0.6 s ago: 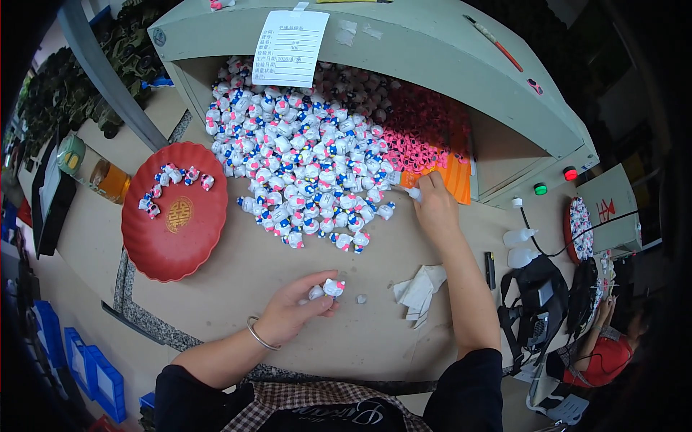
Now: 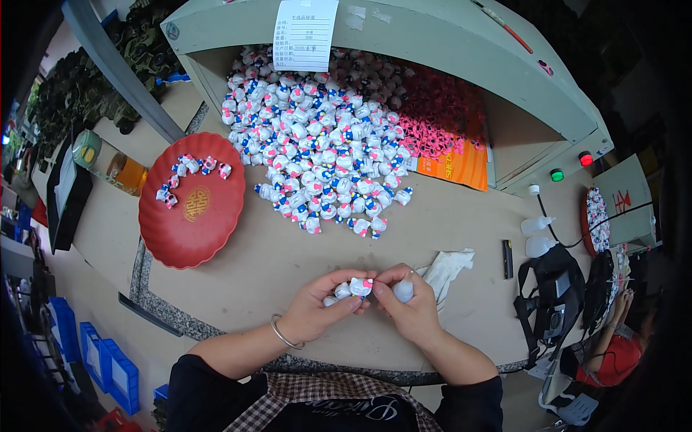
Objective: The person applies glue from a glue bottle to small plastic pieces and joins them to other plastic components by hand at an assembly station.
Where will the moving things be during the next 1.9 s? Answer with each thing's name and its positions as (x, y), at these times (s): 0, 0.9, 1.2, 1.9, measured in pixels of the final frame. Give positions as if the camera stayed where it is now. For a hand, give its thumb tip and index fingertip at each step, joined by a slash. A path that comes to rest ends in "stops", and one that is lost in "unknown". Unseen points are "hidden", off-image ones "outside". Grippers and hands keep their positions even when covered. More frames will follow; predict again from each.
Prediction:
small translucent glue bottle: (403, 291) (395, 285) (393, 285) (389, 285)
white cat figurine with pink bow: (361, 286) (360, 283) (356, 283) (353, 272)
bunch of white and blue figurines: (339, 293) (335, 292) (333, 288) (331, 280)
left hand: (357, 299)/(367, 274) (353, 299)/(362, 271) (353, 293)/(361, 270) (347, 283)/(352, 260)
right hand: (375, 288)/(381, 282) (368, 291)/(374, 290) (366, 286)/(370, 277) (361, 284)/(364, 271)

